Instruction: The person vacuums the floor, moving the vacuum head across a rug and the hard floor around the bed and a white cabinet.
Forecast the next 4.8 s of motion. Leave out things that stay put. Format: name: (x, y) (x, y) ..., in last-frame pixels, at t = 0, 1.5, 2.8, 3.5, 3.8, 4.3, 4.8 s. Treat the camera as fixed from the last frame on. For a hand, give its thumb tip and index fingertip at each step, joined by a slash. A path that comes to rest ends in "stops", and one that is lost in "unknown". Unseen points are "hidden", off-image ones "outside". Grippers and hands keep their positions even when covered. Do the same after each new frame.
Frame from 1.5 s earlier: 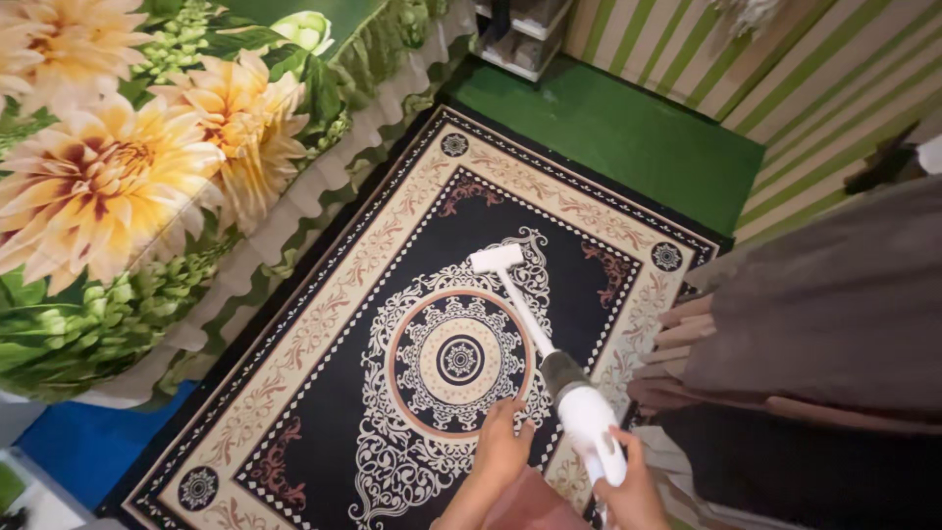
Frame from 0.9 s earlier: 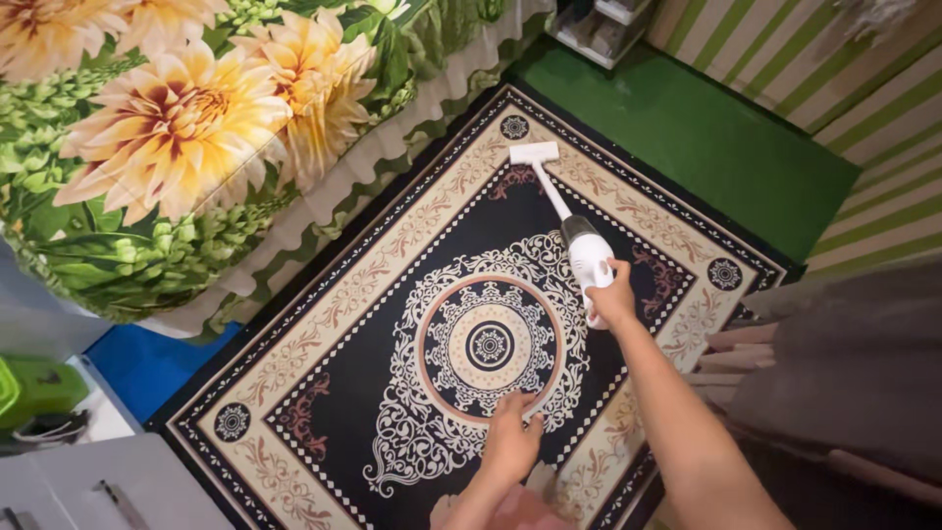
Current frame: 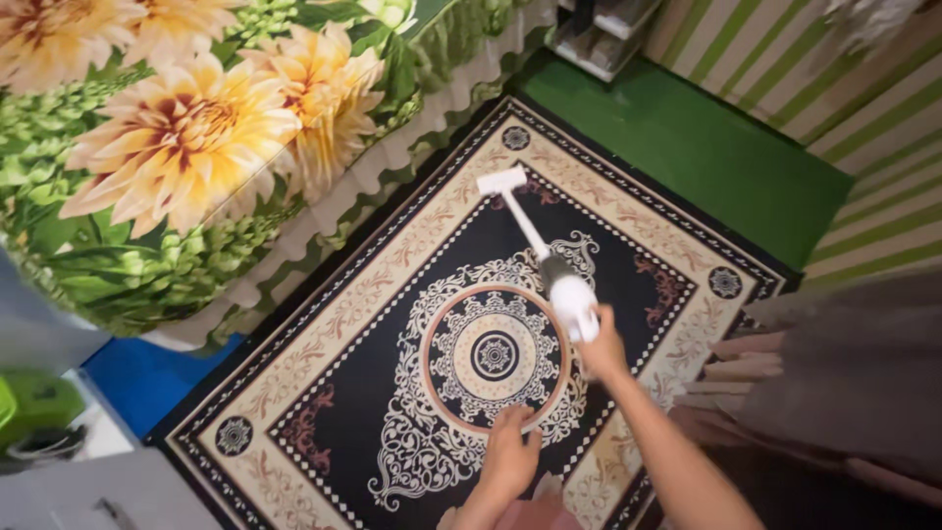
white stick vacuum cleaner: (558, 275) (527, 317) (557, 422) (460, 366) (538, 461) (432, 405) (498, 510)
left hand: (537, 430)/(529, 411) (516, 455)/(507, 433) (559, 478)/(547, 457) outside/(508, 516) outside/(519, 510) outside outside
right hand: (572, 329)/(594, 308) (556, 391)/(570, 352) (620, 493)/(624, 456) (499, 408)/(505, 367) outside/(613, 481) (467, 444)/(479, 403) outside/(574, 527)

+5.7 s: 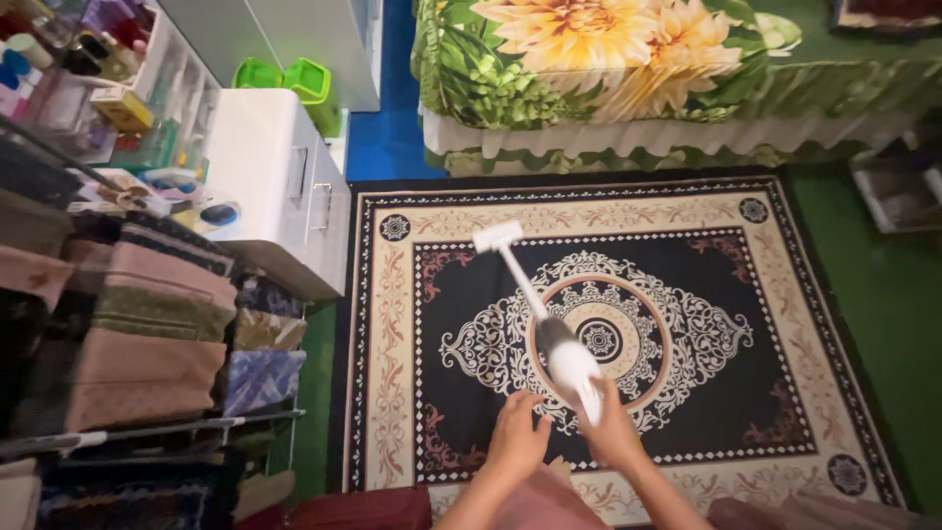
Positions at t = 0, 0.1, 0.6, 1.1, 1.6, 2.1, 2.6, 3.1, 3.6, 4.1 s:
white stick vacuum cleaner: (555, 337) (564, 368) (536, 298) (533, 336) (516, 342) (501, 333) (492, 283) (502, 261) (511, 250) (515, 250)
left hand: (546, 418)/(539, 397) (548, 418)/(540, 398) (542, 407)/(534, 390) (527, 420)/(517, 400) (550, 427)/(550, 407) outside/(599, 504) (550, 353)/(531, 336) (547, 301)/(527, 289) (556, 302)/(535, 299) (548, 319)/(534, 315)
right hand: (578, 407)/(595, 379) (594, 448)/(611, 422) (551, 348)/(568, 321) (561, 403)/(574, 368) (543, 418)/(555, 375) (546, 411)/(547, 374) (527, 352)/(534, 313) (545, 311)/(549, 280) (556, 294)/(557, 266) (552, 286)/(554, 263)

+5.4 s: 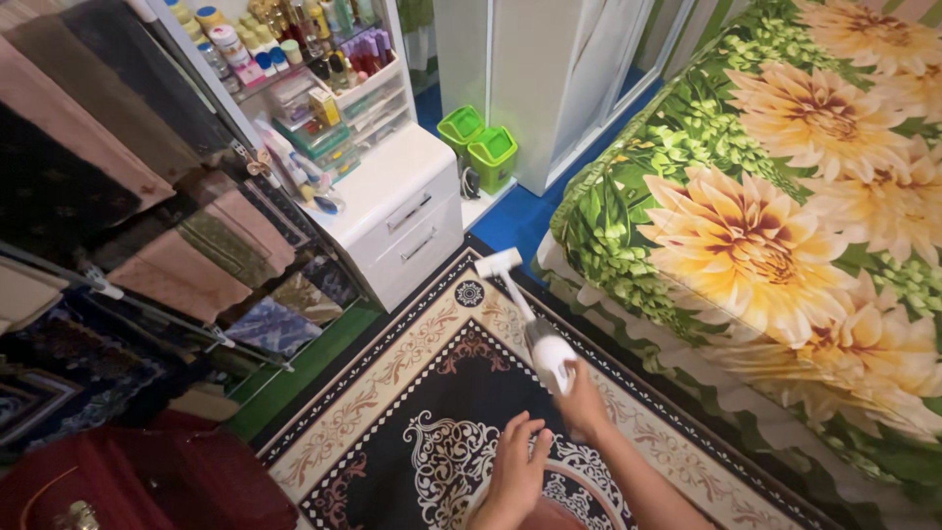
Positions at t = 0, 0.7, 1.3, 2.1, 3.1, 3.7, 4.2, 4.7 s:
white stick vacuum cleaner: (540, 333) (534, 346) (561, 445) (592, 529) outside (488, 448) (524, 510) (443, 452)
left hand: (545, 434)/(538, 424) (545, 455)/(534, 445) outside outside outside outside outside outside
right hand: (561, 395)/(570, 362) (556, 414)/(563, 374) (614, 526)/(616, 479) outside outside (541, 514)/(534, 471) outside (493, 513)/(485, 468)

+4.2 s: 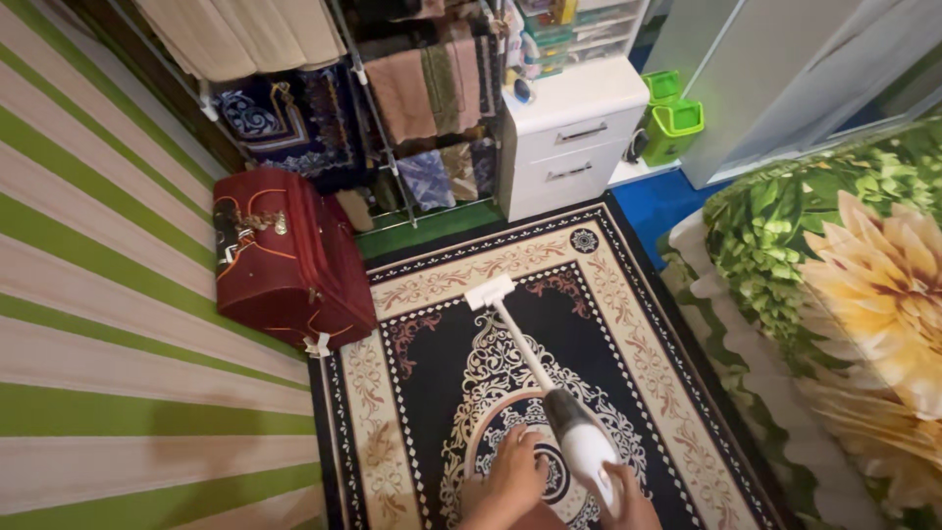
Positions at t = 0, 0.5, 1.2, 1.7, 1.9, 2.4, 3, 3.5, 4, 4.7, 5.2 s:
white stick vacuum cleaner: (567, 412) (525, 330) (552, 436) (477, 355) (498, 420) (481, 357) (554, 496) (495, 426) (507, 423) (474, 360) outside
left hand: (544, 462)/(538, 439) (526, 457)/(520, 431) (546, 519)/(536, 494) (478, 491)/(467, 470) (464, 479)/(455, 457) (466, 470)/(458, 450) outside outside (500, 525)/(488, 504) outside/(489, 526) outside
right hand: (599, 503)/(607, 459) (542, 396)/(552, 361) (593, 520)/(603, 482) (500, 424)/(509, 383) (542, 517)/(547, 468) (506, 412)/(519, 386) outside (531, 493)/(535, 457) (560, 510)/(558, 462) (499, 407)/(511, 380) outside

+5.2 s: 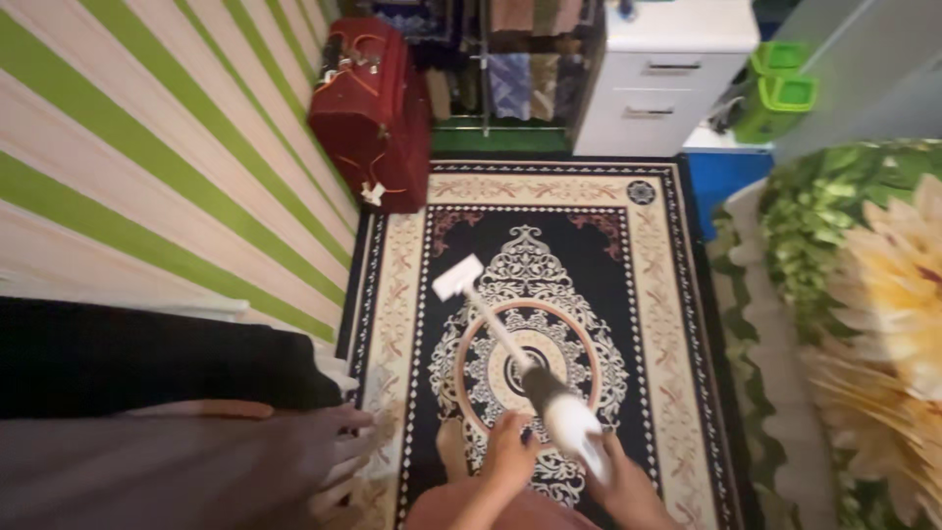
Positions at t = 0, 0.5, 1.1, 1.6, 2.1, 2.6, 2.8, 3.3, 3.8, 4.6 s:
white stick vacuum cleaner: (543, 389) (510, 359) (506, 388) (432, 310) (530, 445) (597, 527) (565, 447) (500, 250) (498, 205) (475, 113)
left hand: (535, 436)/(525, 417) (524, 456)/(516, 437) (490, 447)/(481, 429) (452, 462)/(441, 443) outside outside (524, 520)/(516, 497) (442, 336)/(439, 321) (408, 203)/(396, 191) (371, 110)/(342, 93)
right hand: (588, 470)/(596, 433) (548, 409)/(559, 376) (549, 451)/(566, 426) (453, 357)/(468, 331) (581, 529)/(584, 488) outside outside/(600, 499) (506, 307)/(520, 284) (507, 258)/(518, 233) (482, 156)/(502, 138)

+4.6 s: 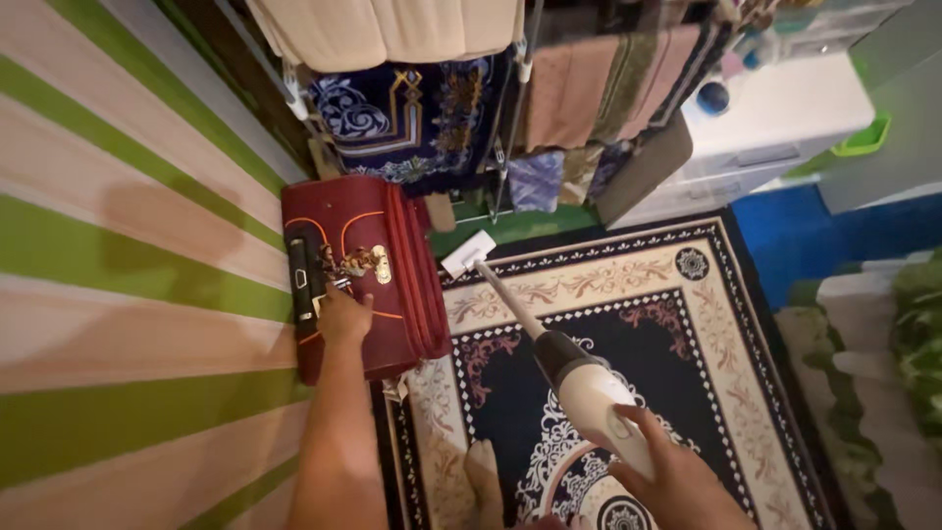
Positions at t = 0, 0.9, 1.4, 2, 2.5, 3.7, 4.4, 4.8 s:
white stick vacuum cleaner: (564, 361) (590, 399) (607, 484) outside (503, 438) (562, 360) (594, 342) (566, 368)
dark red suitcase: (364, 280) (376, 376) outside outside outside stops
left hand: (370, 294)/(324, 280) (367, 411)/(348, 412) outside outside outside (549, 525)/(528, 505) (639, 402)/(613, 387) (641, 419)/(611, 403)
right hand: (610, 469)/(622, 412) (649, 503)/(651, 450) outside outside (542, 499)/(545, 457) (665, 381)/(619, 354) (700, 363)/(653, 334) (663, 387)/(621, 360)

